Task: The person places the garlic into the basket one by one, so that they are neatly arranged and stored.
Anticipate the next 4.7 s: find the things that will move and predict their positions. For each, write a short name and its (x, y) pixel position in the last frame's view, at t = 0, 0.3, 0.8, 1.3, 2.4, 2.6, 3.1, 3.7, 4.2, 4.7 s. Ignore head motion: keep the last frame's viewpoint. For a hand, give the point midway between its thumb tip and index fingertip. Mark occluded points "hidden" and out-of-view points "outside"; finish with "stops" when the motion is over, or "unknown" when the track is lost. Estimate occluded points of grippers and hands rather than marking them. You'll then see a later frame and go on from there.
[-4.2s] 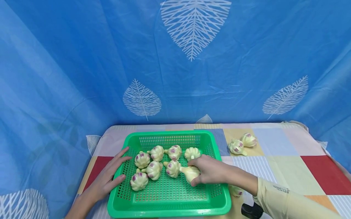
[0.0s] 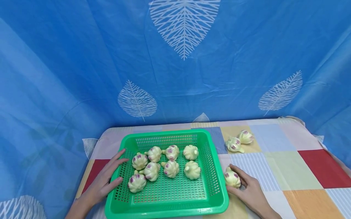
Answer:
purple-streaked garlic bulb: (233, 179) (232, 178) (232, 176) (234, 161) (181, 168) (171, 179) (154, 194) (144, 195) (146, 197) (150, 191)
right hand: (229, 176) (227, 175) (228, 173) (230, 160) (175, 171) (166, 184) (149, 201) (140, 202) (141, 200) (150, 187)

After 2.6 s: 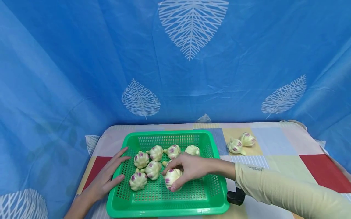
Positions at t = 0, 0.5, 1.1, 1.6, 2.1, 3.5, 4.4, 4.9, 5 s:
purple-streaked garlic bulb: (174, 179) (156, 193) (146, 194) (147, 196) (152, 189) stops
right hand: (168, 183) (151, 199) (141, 200) (142, 199) (153, 186) (246, 172) (247, 154) (239, 144) (236, 142)

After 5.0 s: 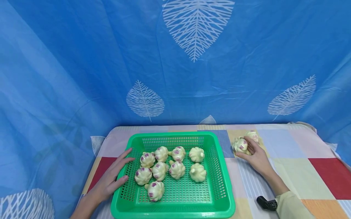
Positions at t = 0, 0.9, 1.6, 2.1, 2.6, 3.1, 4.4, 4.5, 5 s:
purple-streaked garlic bulb: (240, 145) (239, 145) (228, 140) (199, 157) (179, 180) (171, 188) (171, 192) stops
right hand: (242, 144) (237, 144) (225, 141) (197, 161) (175, 186) (169, 195) (172, 180) (175, 179) (202, 175)

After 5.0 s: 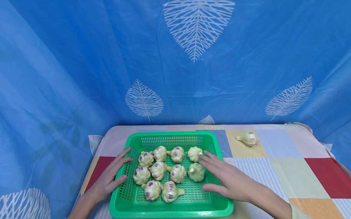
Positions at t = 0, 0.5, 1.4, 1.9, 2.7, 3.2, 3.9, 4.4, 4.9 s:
purple-streaked garlic bulb: (249, 139) (249, 139) (249, 139) (249, 139) (247, 138) (247, 139) (247, 139) (240, 144) (219, 165)
right hand: (201, 174) (239, 173) (262, 163) (260, 144) (247, 135) (247, 136) (244, 137) (234, 143) (214, 163)

